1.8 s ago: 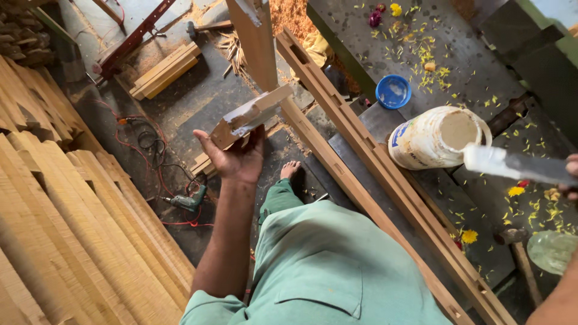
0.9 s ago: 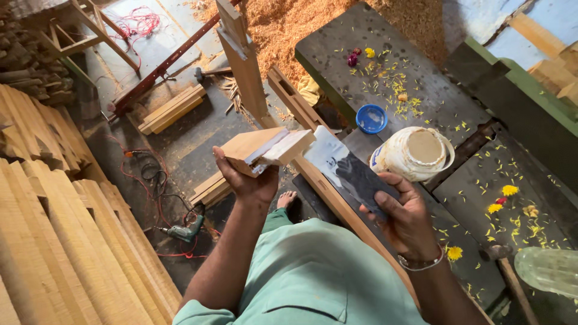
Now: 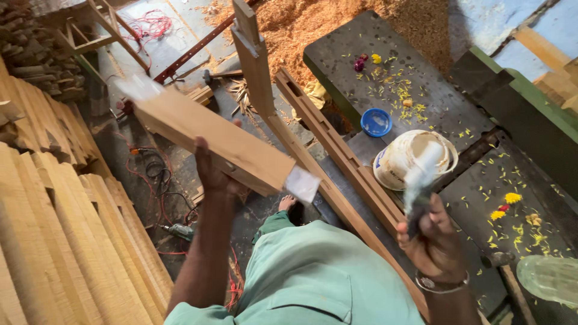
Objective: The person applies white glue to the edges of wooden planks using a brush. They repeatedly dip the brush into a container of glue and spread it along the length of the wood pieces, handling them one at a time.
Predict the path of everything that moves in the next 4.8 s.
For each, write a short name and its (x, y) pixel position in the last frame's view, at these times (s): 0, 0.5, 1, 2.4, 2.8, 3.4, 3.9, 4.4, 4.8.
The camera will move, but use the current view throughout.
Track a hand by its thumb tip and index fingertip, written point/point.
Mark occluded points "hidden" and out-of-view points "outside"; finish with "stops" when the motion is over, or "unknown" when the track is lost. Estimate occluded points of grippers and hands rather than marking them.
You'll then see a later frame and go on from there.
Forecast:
short wooden plank with tenon ends: (217, 140) (270, 151) (281, 168) (290, 165) (298, 169) (316, 193) (314, 184) stops
flat dark glue scraper blade: (419, 188) (433, 202) (392, 182) hidden (519, 170) (541, 194) (422, 203) (388, 208) (385, 202)
left hand: (206, 143)/(214, 121) (285, 181)/(292, 131) (303, 195)/(324, 150) (266, 183)/(286, 160) (286, 208)/(290, 152) (320, 222)/(328, 163) (332, 208)/(339, 155) stops
right hand: (429, 221)/(427, 200) (435, 237)/(431, 213) (402, 222)/(403, 200) (453, 170)/(457, 167) (534, 172)/(544, 170) (574, 217)/outside (432, 234)/(441, 225) (395, 238)/(403, 215) (392, 231)/(399, 208)

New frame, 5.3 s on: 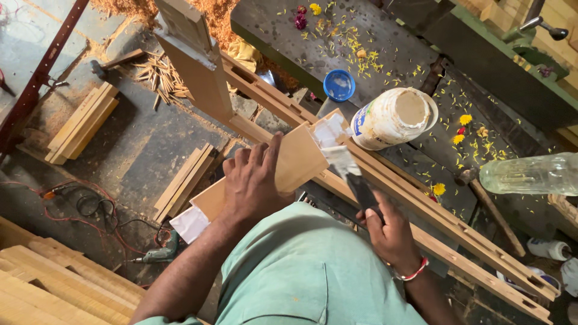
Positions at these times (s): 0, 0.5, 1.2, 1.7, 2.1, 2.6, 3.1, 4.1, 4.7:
short wooden plank with tenon ends: (262, 177) (260, 176) (252, 169) (248, 169) (247, 167) stops
flat dark glue scraper blade: (353, 181) (347, 167) (374, 161) (371, 140) (372, 166) (394, 169) (391, 140) (402, 123) (342, 181)
left hand: (292, 191)/(277, 131) (290, 194)/(279, 134) (272, 200)/(287, 135) (271, 201)/(289, 135) (270, 198)/(285, 131) (267, 191)/(282, 125) (267, 195)/(280, 125) (277, 194)/(284, 126) (274, 189)/(270, 119)
right hand: (367, 212)/(365, 189) (363, 201)/(360, 176) (400, 177)/(374, 160) (402, 161)/(372, 144) (410, 180)/(379, 163) (425, 193)/(395, 174) (421, 163)/(392, 144) (412, 158)/(396, 136) (357, 215)/(348, 196)

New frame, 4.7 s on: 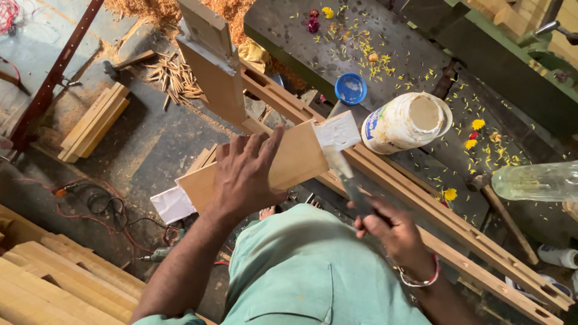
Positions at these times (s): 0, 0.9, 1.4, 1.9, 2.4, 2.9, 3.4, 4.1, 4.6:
short wooden plank with tenon ends: (254, 168) (256, 163) (247, 165) (240, 179) (242, 200) (234, 203) (241, 190) (240, 197) (240, 196)
flat dark glue scraper blade: (350, 185) (353, 185) (378, 155) (450, 117) (331, 71) (375, 71) (490, 96) (500, 115) (464, 86)
blue jar lid: (350, 88) (350, 88) (350, 88) (350, 88) (353, 88) (380, 95) (434, 122) (438, 123) (427, 121)
left hand: (282, 193)/(278, 124) (281, 187)/(271, 119) (276, 188)/(264, 119) (263, 196)/(240, 136) (267, 216)/(232, 160) (261, 215)/(228, 164) (263, 210)/(247, 150) (261, 215)/(244, 157) (261, 215)/(243, 157)
right hand: (365, 220)/(356, 200) (382, 221)/(368, 210) (386, 191)/(384, 164) (437, 155)/(446, 127) (339, 100)/(349, 79) (391, 94)/(399, 80) (450, 130)/(465, 118) (452, 127)/(471, 118) (430, 119)/(455, 106)

